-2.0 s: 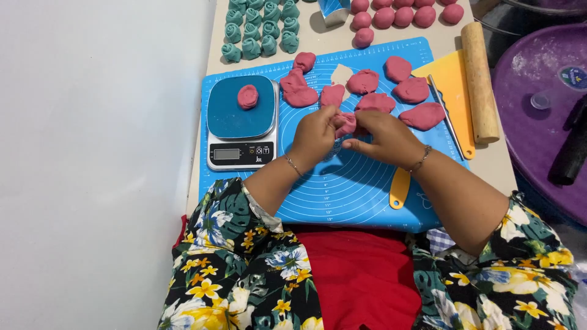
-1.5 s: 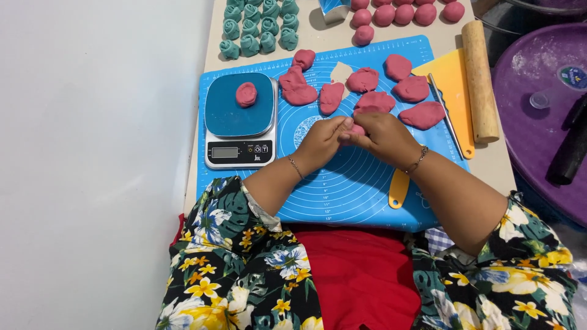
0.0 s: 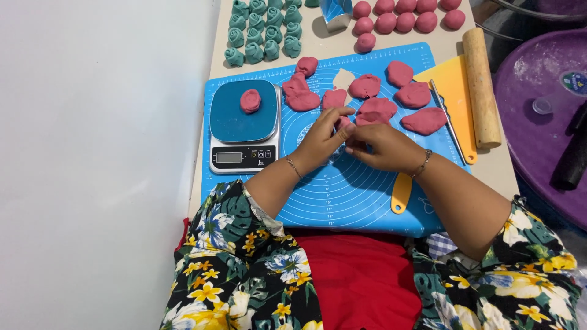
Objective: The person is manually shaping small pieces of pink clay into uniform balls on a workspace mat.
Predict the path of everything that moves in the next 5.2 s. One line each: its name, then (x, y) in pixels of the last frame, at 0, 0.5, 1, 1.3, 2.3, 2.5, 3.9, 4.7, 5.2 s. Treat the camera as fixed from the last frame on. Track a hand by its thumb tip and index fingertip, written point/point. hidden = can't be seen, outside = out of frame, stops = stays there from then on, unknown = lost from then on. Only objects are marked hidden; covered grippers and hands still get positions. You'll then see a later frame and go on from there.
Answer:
small piece of pink clay: (345, 124) (340, 115) (354, 130) (357, 135) (352, 136) (351, 137) (354, 134) (351, 119) (337, 114)
left hand: (354, 125)/(356, 108) (343, 124)/(349, 106) (354, 140)/(354, 104) (361, 142)/(357, 106) (371, 149)/(349, 141) (369, 149)/(347, 143) (344, 134)/(336, 141) (358, 130)/(350, 133) (344, 116)/(343, 97)
right hand: (346, 150)/(348, 149) (347, 146)/(345, 141) (346, 132)/(354, 138) (346, 136)/(354, 146) (353, 140)/(359, 143) (351, 143)/(357, 144) (344, 142)/(344, 124) (357, 140)/(340, 115) (352, 143)/(338, 104)

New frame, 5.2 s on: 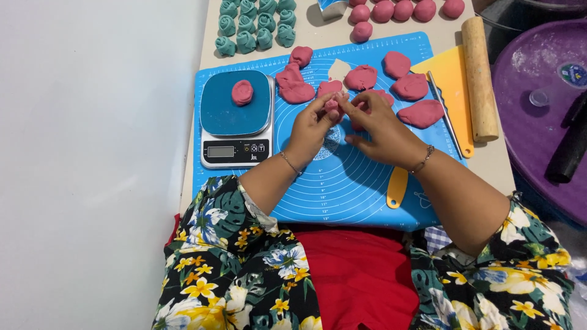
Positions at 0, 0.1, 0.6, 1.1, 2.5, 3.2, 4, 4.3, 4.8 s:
small piece of pink clay: (333, 107) (332, 108) (346, 121) (355, 117) (335, 115) (365, 104) (340, 116) (325, 109) (328, 105)
left hand: (340, 109)/(340, 89) (338, 109)/(339, 97) (351, 111)/(346, 127) (352, 114)/(346, 136) (338, 110)/(343, 114) (344, 112)/(352, 115) (343, 115)/(348, 114) (321, 106)/(332, 95) (344, 115)/(337, 91)
right hand: (349, 136)/(335, 97) (348, 135)/(335, 96) (346, 139)/(343, 98) (361, 119)/(347, 105) (343, 136)/(337, 100) (367, 110)/(359, 97) (349, 142)/(336, 96) (346, 142)/(339, 97) (356, 126)/(346, 104)

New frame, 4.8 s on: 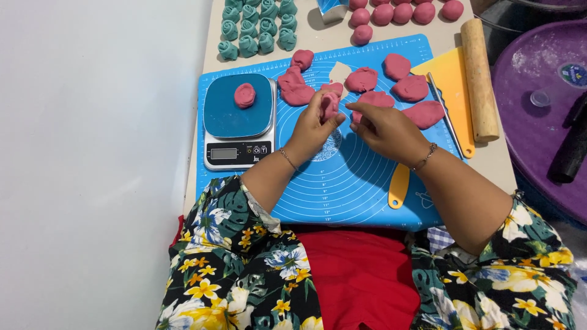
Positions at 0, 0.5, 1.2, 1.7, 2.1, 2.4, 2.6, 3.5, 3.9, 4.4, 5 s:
small piece of pink clay: (329, 106) (334, 112) (333, 113) (327, 109) (321, 108) (326, 106) (330, 108) (333, 117) (327, 116) (346, 112) (367, 107)
left hand: (345, 116)/(337, 93) (332, 107)/(346, 108) (345, 114)/(338, 115) (325, 99)/(336, 95) (316, 96)/(328, 105) (341, 108)/(336, 89) (332, 102)/(340, 108) (349, 117)/(337, 118) (342, 111)/(349, 106) (336, 111)/(317, 135) (353, 132)/(362, 91)
right hand: (357, 127)/(347, 106) (359, 124)/(350, 112) (359, 125)/(349, 113) (357, 125)/(348, 115) (357, 127)/(348, 118) (357, 128)/(349, 121) (357, 129)/(348, 121) (358, 128)/(348, 123) (358, 129)/(349, 122) (355, 130)/(348, 123) (364, 106)/(362, 82)

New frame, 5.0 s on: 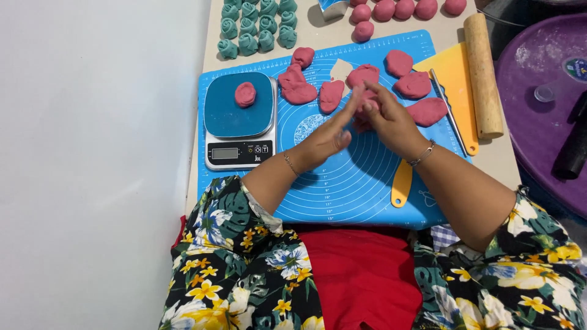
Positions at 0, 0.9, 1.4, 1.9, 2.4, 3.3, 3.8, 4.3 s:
small piece of pink clay: (369, 105) (376, 105) (376, 106) (373, 106) (364, 107) (388, 94) (377, 96) (380, 102)
left hand: (354, 132)/(363, 89) (346, 136)/(337, 100) stops
right hand: (365, 104)/(363, 80) (359, 115)/(363, 93) (375, 105)/(363, 85) (376, 107)/(362, 102) (353, 123)/(358, 83) (387, 84)/(382, 82) (364, 104)/(369, 86) (386, 97)/(366, 97)

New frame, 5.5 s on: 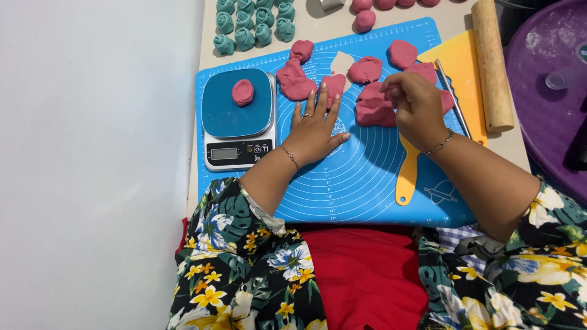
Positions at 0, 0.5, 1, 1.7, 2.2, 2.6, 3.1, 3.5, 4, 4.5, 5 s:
small piece of pink clay: (393, 93) (386, 85) (393, 95) (381, 92) (387, 98) (376, 99) (376, 111) (379, 119) (379, 100) (371, 118) (370, 112)
right hand: (400, 85)/(380, 90) (375, 100)/(380, 62) (395, 90)/(381, 94) (372, 99)/(365, 75) (396, 96)/(377, 94) (366, 113)/(368, 86) (379, 104)/(362, 103) (359, 121)/(363, 115) (389, 96)/(376, 84) (366, 113)/(362, 114) (365, 126)/(360, 99)

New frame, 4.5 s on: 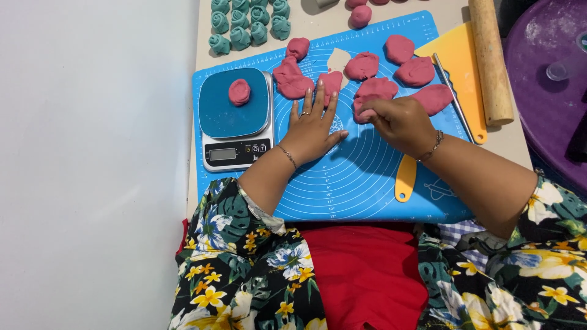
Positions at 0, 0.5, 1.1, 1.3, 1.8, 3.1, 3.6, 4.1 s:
small piece of pink clay: (369, 115) (368, 108) (381, 101) (368, 120) (367, 111) (380, 126) (372, 111) (375, 123)
right hand: (363, 110)/(360, 111) (363, 123)/(356, 96) (375, 95)/(384, 120) (354, 114)/(375, 131) (360, 121)/(352, 96) (353, 126)/(367, 129) (357, 130)/(357, 99) (358, 120)/(371, 126)

